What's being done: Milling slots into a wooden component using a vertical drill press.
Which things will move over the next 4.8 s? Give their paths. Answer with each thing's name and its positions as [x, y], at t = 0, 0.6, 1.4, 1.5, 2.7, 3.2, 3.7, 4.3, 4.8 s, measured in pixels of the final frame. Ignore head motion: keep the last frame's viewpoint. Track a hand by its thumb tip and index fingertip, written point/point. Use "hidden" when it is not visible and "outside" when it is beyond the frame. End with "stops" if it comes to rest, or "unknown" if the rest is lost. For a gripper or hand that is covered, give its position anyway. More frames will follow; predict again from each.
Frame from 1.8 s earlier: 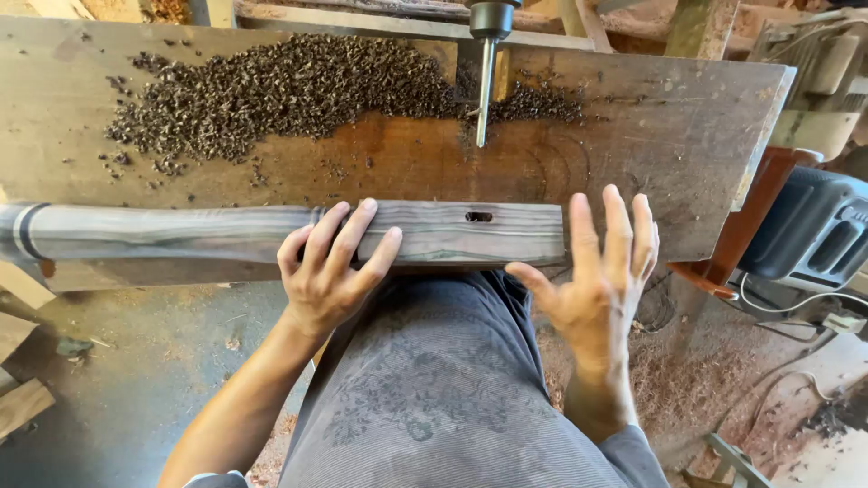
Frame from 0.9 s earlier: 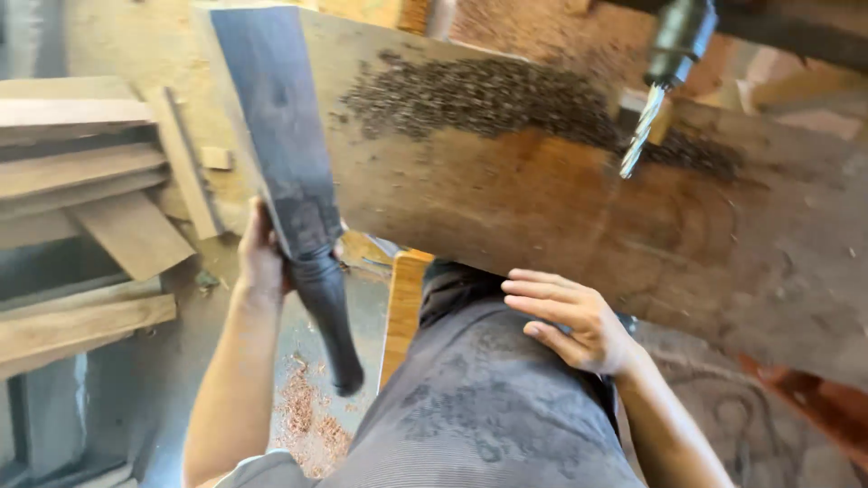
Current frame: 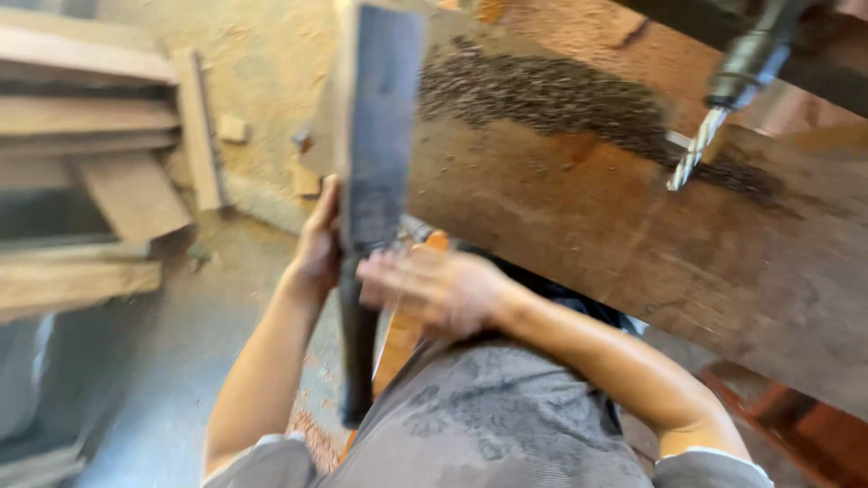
dark turned wooden table leg: [369, 217] [297, 170] [447, 204] [449, 200] [496, 116] [500, 113] [503, 108] stops
left hand: [327, 182]/[376, 191] [263, 209]/[274, 165] [509, 247]/[564, 235] [517, 242]/[573, 230] [552, 155]/[585, 142] [554, 155]/[585, 143] [557, 152]/[585, 141] [555, 151]/[585, 139] [553, 147]/[585, 134]
right hand: [407, 339]/[368, 281] [420, 323]/[401, 253] [669, 315]/[701, 289] [671, 295]/[687, 290] [700, 210]/[719, 213] [702, 205]/[721, 208] [704, 202]/[724, 205] [709, 195]/[727, 200] [716, 187]/[731, 190]

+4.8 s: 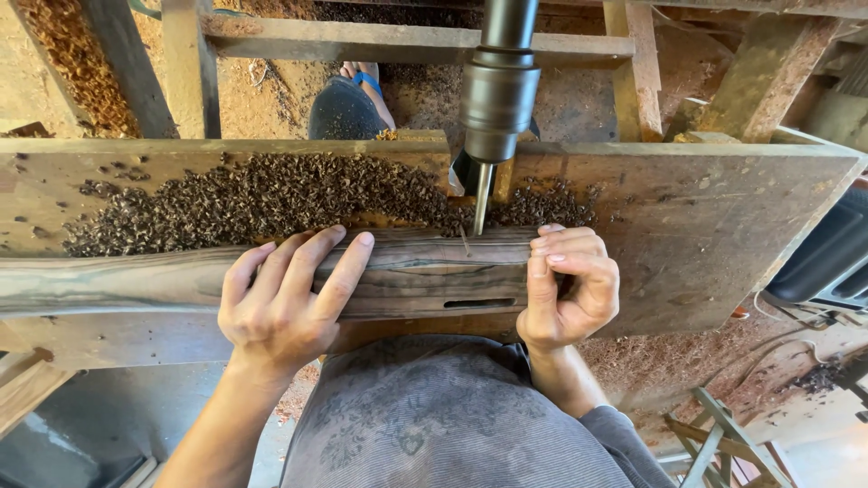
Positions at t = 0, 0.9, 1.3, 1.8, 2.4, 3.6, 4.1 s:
dark turned wooden table leg: [217, 281] [224, 276] [235, 278] [232, 280] [227, 279] stops
left hand: [329, 266]/[365, 229] [343, 277]/[373, 244] [342, 274]/[372, 242] stops
right hand: [542, 251]/[557, 260] [531, 280]/[551, 288] [532, 278]/[553, 283] [531, 275]/[553, 279] [533, 267]/[557, 273] [527, 275]/[551, 281] [534, 261]/[561, 270]

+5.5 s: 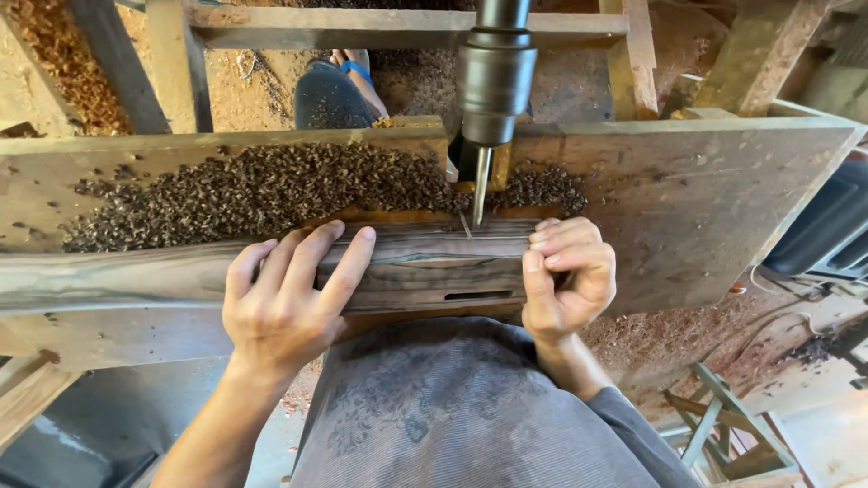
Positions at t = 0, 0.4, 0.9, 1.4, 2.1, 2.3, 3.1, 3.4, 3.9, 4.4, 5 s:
dark turned wooden table leg: [220, 275] [238, 276] [209, 281] [223, 283] [221, 283] [226, 275] [211, 283] [212, 277] [212, 274] [209, 275] [205, 272]
left hand: [333, 268]/[365, 226] [357, 266]/[394, 223] [345, 271]/[361, 221] [354, 276]/[379, 222] [340, 270]/[374, 220] [351, 266]/[387, 215] [325, 279]/[358, 233] [323, 273]/[360, 231] [325, 267]/[361, 228] stops
right hand: [536, 246]/[561, 260] [555, 246]/[579, 258] [533, 241]/[559, 254] [559, 240]/[587, 253] [549, 243]/[573, 254] [562, 242]/[584, 254] [530, 257]/[558, 260] [529, 254]/[558, 258] [531, 247]/[559, 254] stops

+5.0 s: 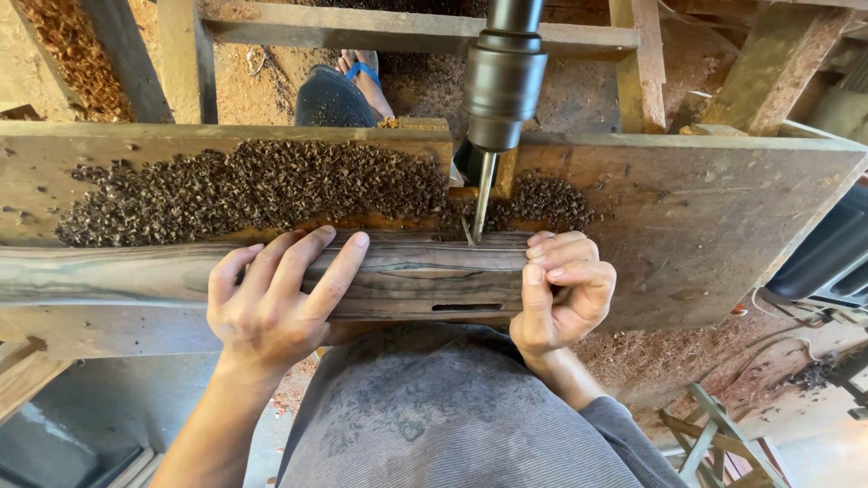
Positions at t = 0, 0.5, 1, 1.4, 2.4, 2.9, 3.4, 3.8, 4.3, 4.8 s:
dark turned wooden table leg: [203, 275] [199, 276] [196, 277] [207, 280] [222, 281] stops
left hand: [320, 271]/[360, 231] [319, 269]/[356, 227] [333, 269]/[354, 222] [330, 283]/[358, 236] [337, 280]/[366, 240] [330, 276]/[364, 236] [334, 276]/[365, 231] [332, 287]/[364, 240] [328, 269]/[362, 229] [332, 281]/[360, 239]

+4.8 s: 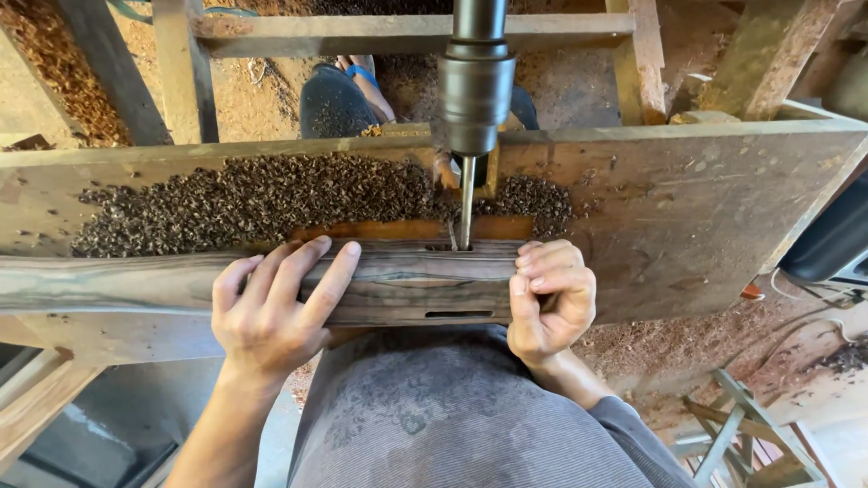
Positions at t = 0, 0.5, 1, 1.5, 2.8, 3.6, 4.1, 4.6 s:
dark turned wooden table leg: [208, 283] [202, 279] [202, 280] [196, 291] [193, 291] [229, 296] [248, 366] [244, 384]
left hand: [324, 283]/[350, 241] [326, 274]/[345, 230] [316, 279]/[350, 237] [366, 293]/[339, 230] [369, 302]/[350, 235] [355, 296]/[382, 245] [356, 361]/[378, 361] [390, 391]/[375, 383]
right hand: [520, 273]/[542, 281] [521, 259]/[543, 268] [521, 271]/[539, 280] [518, 255]/[542, 265] [535, 260]/[557, 269] [549, 270]/[572, 273] [481, 384]/[527, 314] [471, 385]/[513, 342]

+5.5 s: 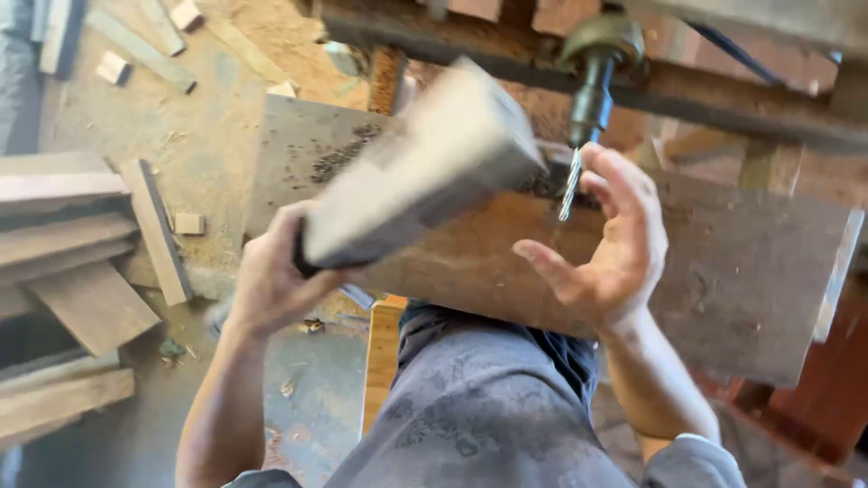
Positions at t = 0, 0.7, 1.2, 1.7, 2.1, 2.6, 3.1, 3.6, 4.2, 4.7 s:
dark turned wooden table leg: [359, 217] [179, 351] [127, 399] [114, 405] [61, 392] outside outside [224, 301] [392, 289] [386, 285]
left hand: [360, 268]/[323, 206] [136, 371]/[183, 320] [138, 381]/[59, 447] [131, 380]/[60, 445] [84, 368]/[5, 433] outside outside [250, 304]/[194, 254] [426, 331]/[455, 272] [413, 337]/[436, 267]
right hand: [520, 243]/[606, 159] [365, 312]/[355, 276] [371, 328]/[355, 300] [379, 320]/[366, 294] [399, 309]/[386, 284] [437, 289]/[428, 263] [443, 286]/[437, 259] [465, 289]/[498, 237] [547, 322]/[576, 297] [538, 328]/[570, 289]

